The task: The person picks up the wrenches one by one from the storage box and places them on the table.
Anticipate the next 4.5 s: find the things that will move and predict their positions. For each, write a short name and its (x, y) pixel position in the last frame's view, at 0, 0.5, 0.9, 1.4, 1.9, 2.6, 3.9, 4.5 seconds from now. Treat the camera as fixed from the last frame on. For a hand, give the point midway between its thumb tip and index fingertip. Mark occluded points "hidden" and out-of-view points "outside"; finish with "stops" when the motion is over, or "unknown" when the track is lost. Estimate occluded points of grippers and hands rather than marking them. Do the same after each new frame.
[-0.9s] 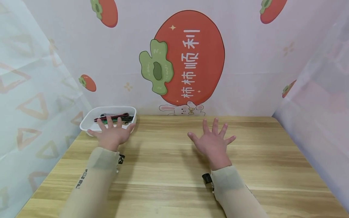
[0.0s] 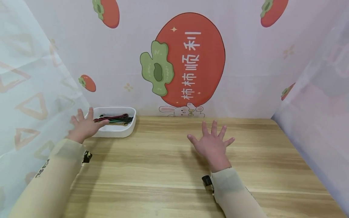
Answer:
white plastic storage box: (109, 122) (109, 122) (109, 122) (108, 122) (108, 122) (111, 123) (128, 126) (138, 129)
red combination wrench: (112, 117) (112, 117) (112, 117) (112, 117) (111, 118) (113, 119) (130, 122) (140, 124)
silver open-ended wrench: (111, 115) (111, 115) (111, 115) (111, 115) (111, 115) (113, 116) (130, 119) (141, 121)
left hand: (98, 114) (84, 114) (80, 117) (83, 122) (83, 124) (87, 124) (105, 127) (116, 130)

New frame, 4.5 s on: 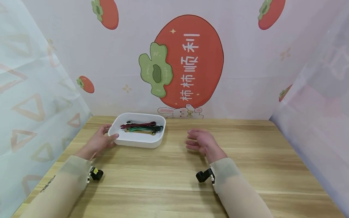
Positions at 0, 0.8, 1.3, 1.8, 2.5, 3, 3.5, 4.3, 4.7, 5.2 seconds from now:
white plastic storage box: (137, 130) (152, 135) (161, 137) (167, 139) (174, 144) (176, 146) stops
red combination wrench: (139, 125) (151, 129) (160, 131) (165, 133) (171, 137) (173, 139) stops
silver open-ended wrench: (140, 122) (153, 126) (161, 128) (166, 130) (173, 133) (175, 136) stops
left hand: (114, 131) (129, 135) (138, 138) (144, 141) (150, 145) (152, 149) stops
right hand: (190, 131) (189, 131) (189, 132) (195, 135) (202, 137) (205, 140) (206, 141) (207, 144) (206, 144) (208, 138)

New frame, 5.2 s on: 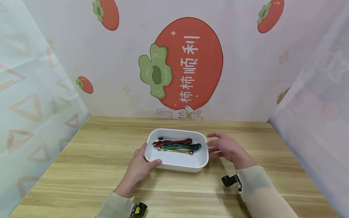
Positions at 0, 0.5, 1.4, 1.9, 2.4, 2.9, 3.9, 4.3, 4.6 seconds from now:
right hand: (207, 140) (215, 110) (189, 121) (182, 130) (176, 136) (175, 138) (176, 142) stops

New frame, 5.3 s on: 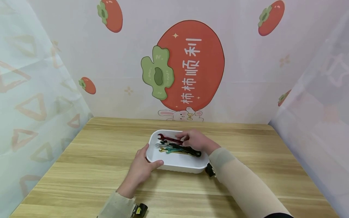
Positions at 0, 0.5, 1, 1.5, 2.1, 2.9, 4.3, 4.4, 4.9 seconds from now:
red combination wrench: (176, 141) (180, 131) (197, 122) (217, 121) (239, 134) (263, 152) (281, 164) stops
right hand: (179, 142) (181, 134) (197, 123) (216, 122) (238, 134) (262, 151) (283, 166) stops

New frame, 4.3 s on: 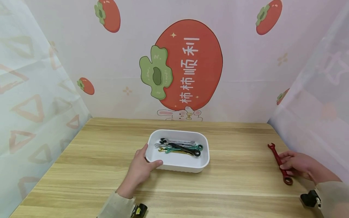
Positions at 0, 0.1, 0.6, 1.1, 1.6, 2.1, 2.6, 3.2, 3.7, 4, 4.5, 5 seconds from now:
right hand: (282, 164) (282, 164) (282, 164) (279, 149) (253, 118) (226, 111) (205, 110) (186, 122) (180, 129) (179, 131) (178, 135) (178, 140)

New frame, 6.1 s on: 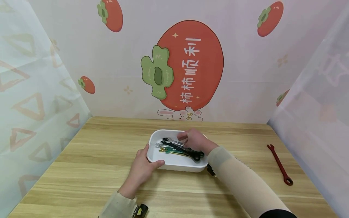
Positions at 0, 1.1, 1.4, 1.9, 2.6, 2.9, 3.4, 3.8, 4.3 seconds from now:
silver open-ended wrench: (182, 144) (183, 142) (186, 139) (191, 134) (216, 129) (230, 133) (252, 144) (266, 156) (266, 160)
right hand: (180, 144) (183, 142) (183, 139) (191, 133) (217, 126) (230, 130) (253, 141) (266, 151) (267, 156)

